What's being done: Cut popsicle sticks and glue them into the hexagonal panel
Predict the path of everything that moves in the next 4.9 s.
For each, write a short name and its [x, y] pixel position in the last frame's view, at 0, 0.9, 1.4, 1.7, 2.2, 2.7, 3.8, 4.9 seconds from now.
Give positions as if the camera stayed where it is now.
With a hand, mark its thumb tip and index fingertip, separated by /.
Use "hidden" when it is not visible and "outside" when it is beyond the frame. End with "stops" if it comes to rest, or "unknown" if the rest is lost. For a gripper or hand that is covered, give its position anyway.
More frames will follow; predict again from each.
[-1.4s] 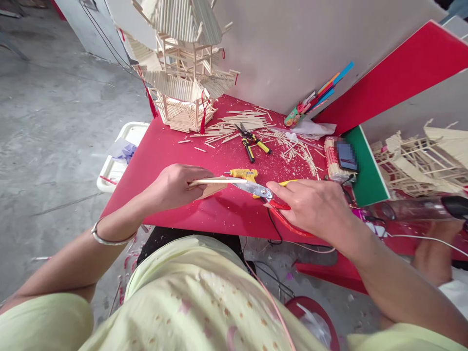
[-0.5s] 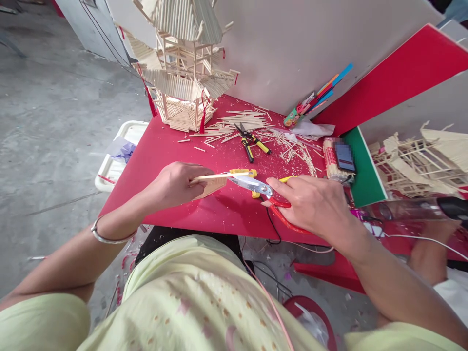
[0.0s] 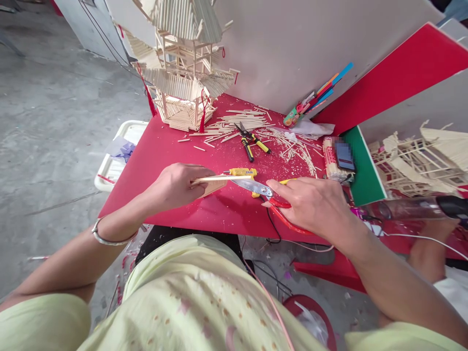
red and yellow scissors: [266, 192] [271, 191] [270, 194] [270, 194] [271, 192] [269, 188] [286, 191] [288, 183]
yellow glue gun: [245, 173] [245, 173] [245, 173] [245, 173] [245, 173] [245, 173] [245, 173] [252, 161]
hexagonal stick panel: [211, 186] [213, 184] [213, 186] [213, 186] [214, 185] [213, 185] [188, 185] [194, 177]
thin wooden stick: [223, 177] [227, 177] [227, 179] [230, 180] [231, 179] [226, 176] [186, 152] [162, 163]
left hand: [199, 184]/[213, 178] [205, 185]/[214, 181] [205, 186]/[215, 180] [206, 186]/[215, 183] [208, 185]/[215, 182] [203, 185]/[213, 181] [191, 177]/[186, 174] [183, 176]/[177, 174]
right hand: [271, 199]/[273, 185] [272, 200]/[277, 181] [269, 202]/[273, 186] [275, 200]/[276, 189] [289, 196]/[277, 186] [287, 190]/[276, 183] [284, 199]/[291, 188] [246, 178]/[254, 170]

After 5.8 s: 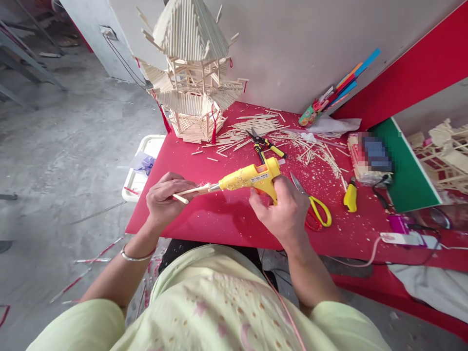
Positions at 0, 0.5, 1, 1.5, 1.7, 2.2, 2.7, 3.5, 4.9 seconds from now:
yellow glue gun: [254, 177] [254, 177] [259, 176] [265, 177] [266, 177] [267, 176] [268, 176] [260, 191] [264, 200]
hexagonal stick panel: [197, 191] [197, 191] [201, 191] [205, 191] [205, 190] [206, 190] [207, 190] [205, 201] [205, 204]
thin wooden stick: [181, 198] [180, 197] [179, 195] [184, 192] [184, 192] [185, 191] [187, 187] [176, 168] [216, 175]
right hand: [257, 189]/[263, 181] [260, 188]/[262, 179] [266, 188]/[269, 181] [271, 189]/[274, 185] [272, 188]/[276, 185] [273, 188]/[278, 183] [274, 188]/[278, 183] [261, 200]/[272, 194] [218, 183]/[218, 184]

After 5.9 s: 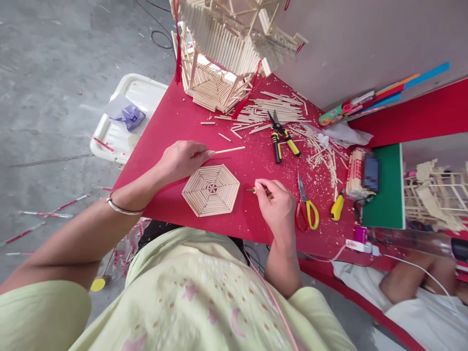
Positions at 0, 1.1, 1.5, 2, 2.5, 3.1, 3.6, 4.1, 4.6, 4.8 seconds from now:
thin wooden stick: [227, 150] [204, 160] [201, 161] [206, 164] stops
left hand: [213, 152]/[203, 162] [191, 169]/[189, 167] [184, 167]/[183, 167] [190, 166]/[188, 168] stops
right hand: [259, 184]/[254, 181] [238, 214]/[236, 202] [238, 206]/[233, 197] [229, 203]/[227, 190] [212, 209]/[210, 193] stops

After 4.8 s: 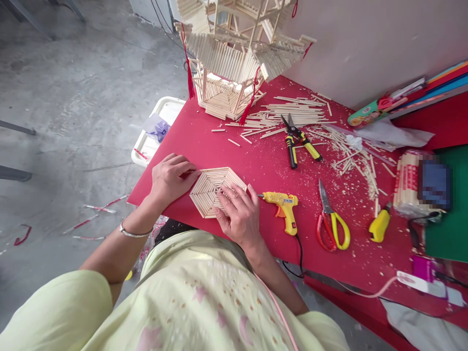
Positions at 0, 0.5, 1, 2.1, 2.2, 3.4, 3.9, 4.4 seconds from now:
thin wooden stick: [212, 169] [207, 164] [255, 136] [317, 105] [319, 109] [318, 122] [297, 122] [286, 140]
black and yellow cutting pliers: [295, 138] [295, 138] [294, 138] [282, 153] [283, 153] [279, 154] [285, 163] [284, 164]
left hand: [198, 171]/[195, 174] [193, 168]/[191, 169] [240, 145]/[229, 150] [287, 133]/[274, 136] [289, 135]/[275, 138] [284, 150]/[263, 159] [272, 146]/[265, 144] [265, 134]/[268, 107]
right hand: [215, 209]/[214, 195] [226, 211]/[226, 194] [285, 157]/[307, 144] [293, 193]/[305, 153] [292, 192]/[306, 152] [283, 188]/[294, 150] [289, 201]/[279, 175] [299, 202]/[265, 182]

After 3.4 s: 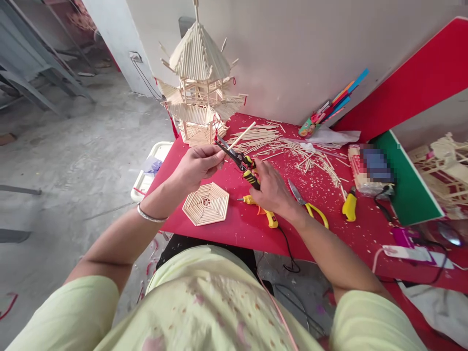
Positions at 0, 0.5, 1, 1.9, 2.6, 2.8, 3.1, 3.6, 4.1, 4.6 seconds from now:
red and yellow scissors: [304, 204] [304, 204] [304, 204] [303, 204] [304, 194] [262, 183] [235, 173] [231, 171] [295, 181] [295, 194]
thin wooden stick: [241, 137] [235, 139] [235, 150] [234, 167] [238, 166] [232, 165] [204, 158] [204, 163] [204, 168] [209, 178]
black and yellow cutting pliers: [243, 163] [248, 168] [245, 169] [256, 158] stops
left hand: [228, 154]/[221, 163] [223, 154]/[223, 155] [230, 151]/[228, 135] [242, 167]/[239, 165] [240, 169]/[238, 168] [234, 167]/[233, 167] [212, 161]/[213, 166] [208, 158]/[209, 164] [213, 161]/[207, 163] [202, 178]/[197, 178]
right hand: [251, 185]/[250, 158] [255, 193]/[245, 177] [259, 190]/[236, 183] [294, 201]/[298, 186] [288, 203]/[301, 184] [251, 196]/[259, 171] [224, 187]/[230, 162] [221, 182]/[228, 162] [282, 184]/[294, 175] [234, 188]/[234, 175]

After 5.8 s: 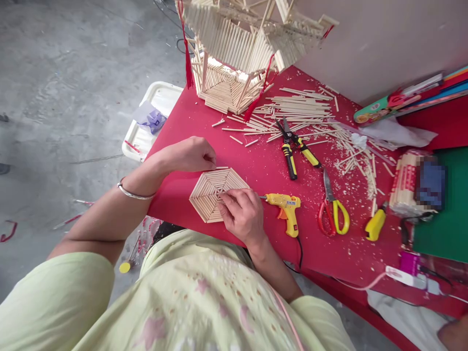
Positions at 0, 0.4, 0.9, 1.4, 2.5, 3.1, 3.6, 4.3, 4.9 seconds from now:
yellow glue gun: [286, 206] [286, 206] [286, 206] [286, 206] [304, 183] [239, 163] [234, 163] [249, 165] [266, 165]
left hand: [211, 166]/[207, 171] [210, 168]/[208, 173] [212, 168]/[209, 172] [212, 168]/[210, 171] [213, 202]/[217, 205] [207, 201]/[210, 201] stops
right hand: [221, 205]/[217, 196] [221, 204]/[217, 197] [221, 203]/[219, 196] [221, 203]/[219, 197] [291, 204]/[294, 198] [240, 175]/[249, 166] [241, 174]/[244, 163] [256, 176]/[259, 167] [270, 178]/[274, 171]

